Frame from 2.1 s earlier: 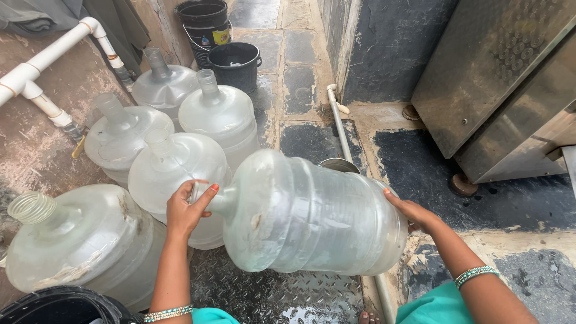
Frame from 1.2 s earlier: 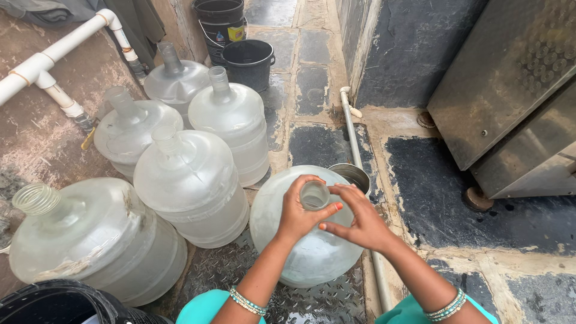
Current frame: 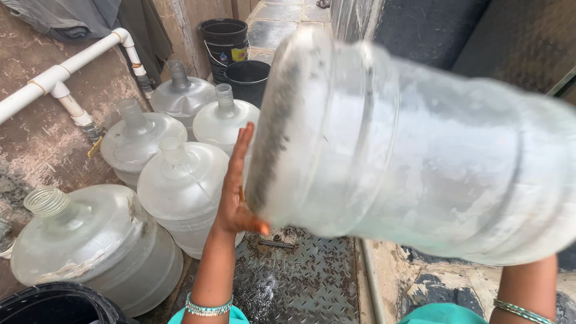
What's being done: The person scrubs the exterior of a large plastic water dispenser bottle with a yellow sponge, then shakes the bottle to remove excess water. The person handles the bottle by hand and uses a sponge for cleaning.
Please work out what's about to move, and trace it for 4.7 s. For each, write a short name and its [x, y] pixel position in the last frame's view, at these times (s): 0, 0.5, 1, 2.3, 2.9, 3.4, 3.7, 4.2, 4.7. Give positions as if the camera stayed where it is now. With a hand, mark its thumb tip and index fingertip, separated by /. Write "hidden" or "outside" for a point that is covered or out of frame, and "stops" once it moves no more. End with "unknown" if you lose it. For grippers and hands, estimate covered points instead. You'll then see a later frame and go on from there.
large clear plastic water bottle: [414, 153] [324, 215] [364, 157] [319, 226] [317, 226] [316, 228] [316, 229] [317, 228] [323, 226]
left hand: [270, 222]/[249, 137] [263, 195]/[245, 169] [274, 230]/[214, 154] [248, 202]/[224, 212] [247, 203]/[224, 213] [248, 204]/[223, 213] [248, 205]/[223, 214] [250, 204]/[225, 214] [257, 208]/[233, 220]
right hand: [483, 158]/[467, 155] [424, 219]/[416, 227] [454, 167]/[435, 169] [420, 205]/[420, 227] [418, 207]/[418, 228] [417, 209]/[419, 230] [416, 210]/[418, 231] [434, 199]/[420, 232] [435, 200]/[423, 230]

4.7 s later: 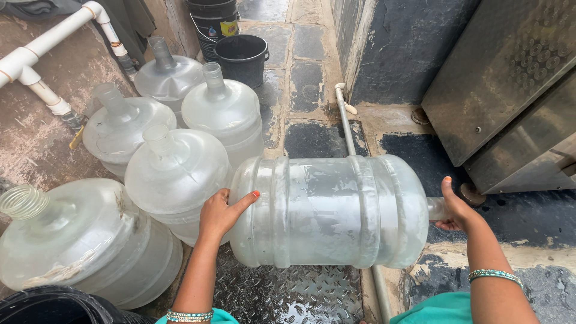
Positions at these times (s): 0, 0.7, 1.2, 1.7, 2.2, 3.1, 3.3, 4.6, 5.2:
large clear plastic water bottle: [328, 212] [322, 216] [322, 219] [322, 220] [322, 223] [351, 133] [336, 159] [330, 202] [316, 211]
left hand: [257, 197]/[233, 210] [250, 199]/[228, 210] [251, 200]/[228, 208] [251, 202]/[227, 207] [251, 203]/[226, 206] [222, 198]/[198, 148] [241, 193]/[219, 153] [244, 184]/[234, 192] [240, 188]/[224, 190]
right hand: [448, 179]/[433, 210] [436, 184]/[426, 212] [434, 186]/[425, 215] [432, 187]/[426, 217] [431, 189]/[426, 221] [517, 153]/[490, 144] [484, 149]/[462, 153] [458, 166]/[445, 176] [426, 186]/[422, 201]

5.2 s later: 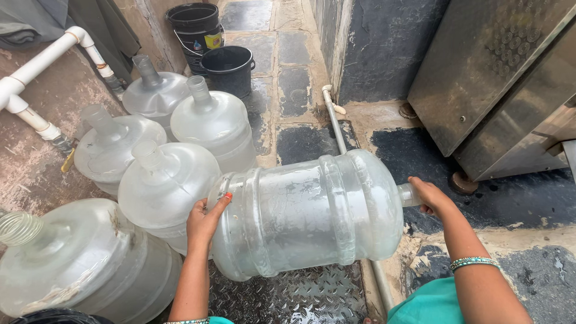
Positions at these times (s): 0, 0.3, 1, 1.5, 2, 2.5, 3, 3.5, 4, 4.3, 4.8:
large clear plastic water bottle: [306, 214] [306, 213] [301, 214] [303, 218] [306, 218] [304, 229] [309, 155] [307, 235] [301, 226] [300, 200] [304, 169]
left hand: [229, 198]/[214, 201] [229, 198]/[211, 199] [224, 200]/[207, 200] [227, 201]/[203, 202] [231, 201]/[206, 201] [239, 203]/[212, 198] [213, 208]/[181, 166] [237, 214]/[220, 219] [232, 208]/[208, 212] [220, 203]/[207, 197] [216, 196]/[185, 173]
right hand: [412, 180]/[410, 195] [412, 178]/[411, 193] [409, 178]/[409, 193] [410, 183]/[408, 199] [411, 186]/[410, 203] [405, 196]/[405, 216] [445, 151]/[429, 148] [405, 203]/[407, 229] [403, 198]/[404, 223] [417, 172]/[407, 187] [441, 153]/[428, 158]

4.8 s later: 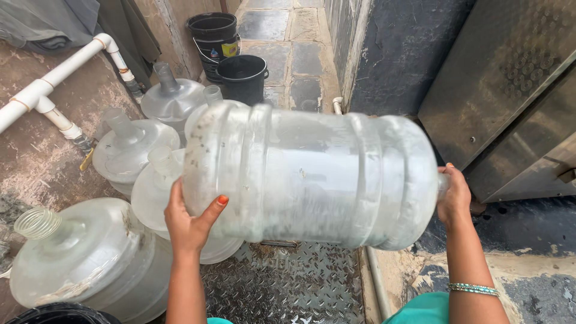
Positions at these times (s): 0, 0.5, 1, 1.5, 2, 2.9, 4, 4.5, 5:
large clear plastic water bottle: [312, 176] [319, 191] [324, 188] [320, 170] [324, 174] [335, 174] [311, 192] [311, 171] [316, 190]
left hand: [227, 200]/[198, 175] [238, 208]/[218, 190] [241, 215]/[214, 186] [205, 206]/[196, 176] [236, 218]/[202, 183] [241, 251]/[183, 197] [232, 218]/[200, 190] [205, 215]/[184, 181] [240, 211]/[206, 191]
right hand: [450, 165]/[436, 170] [445, 164]/[435, 171] [466, 172]/[446, 175] [463, 160]/[443, 159] [455, 167]/[440, 174] [480, 169]/[447, 164] [433, 171]/[420, 180] [455, 161]/[439, 160] [434, 173]/[424, 181]

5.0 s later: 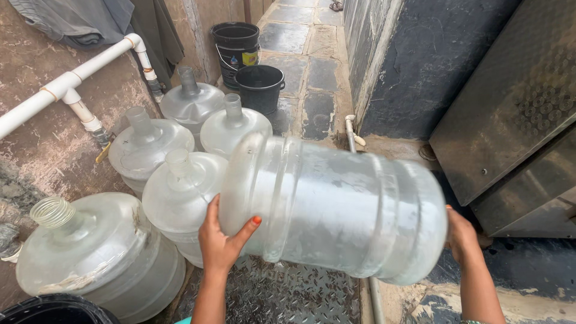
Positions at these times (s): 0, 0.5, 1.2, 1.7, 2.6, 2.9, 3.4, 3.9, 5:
large clear plastic water bottle: [331, 209] [333, 199] [321, 259] [356, 190] [335, 202] [353, 205] [318, 267] [362, 208] [316, 259]
left hand: [258, 222]/[226, 197] [232, 221]/[217, 192] [258, 230]/[231, 235] [229, 259]/[207, 202] [206, 220]/[212, 196] [243, 268]/[221, 205] [251, 238]/[229, 246] [250, 287]/[215, 210] [245, 231]/[224, 235]
right hand: [450, 207]/[438, 213] [474, 209]/[460, 206] [425, 233]/[422, 251] [526, 216]/[502, 204] [484, 222]/[467, 216] [487, 218]/[470, 208] [420, 235]/[416, 254] [494, 207]/[475, 204] [421, 233]/[419, 255]

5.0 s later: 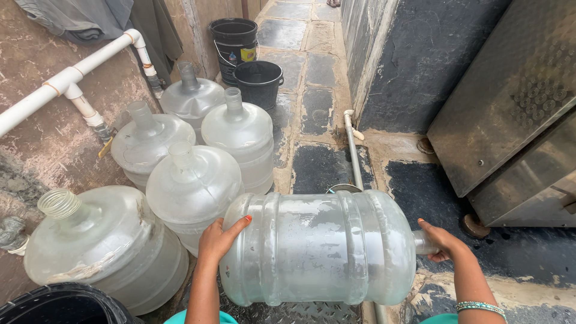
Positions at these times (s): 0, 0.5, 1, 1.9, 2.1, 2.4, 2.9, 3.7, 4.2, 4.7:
large clear plastic water bottle: [318, 248] [318, 250] [319, 250] [319, 250] [319, 249] [320, 250] [328, 211] [329, 243] [325, 239] [327, 245]
left hand: [248, 221]/[227, 226] [251, 223]/[229, 226] [252, 223]/[226, 223] [253, 224]/[228, 225] [253, 225]/[230, 227] [253, 224]/[231, 227] [245, 225]/[221, 189] [256, 219]/[247, 228] [256, 219]/[236, 222] [258, 221]/[240, 228]
right hand: [421, 222]/[419, 243] [422, 227]/[422, 246] [423, 228]/[424, 250] [425, 228]/[426, 249] [425, 228]/[426, 249] [425, 229]/[426, 249] [461, 198]/[441, 208] [434, 209]/[430, 221] [429, 212]/[430, 222] [425, 218]/[425, 230]

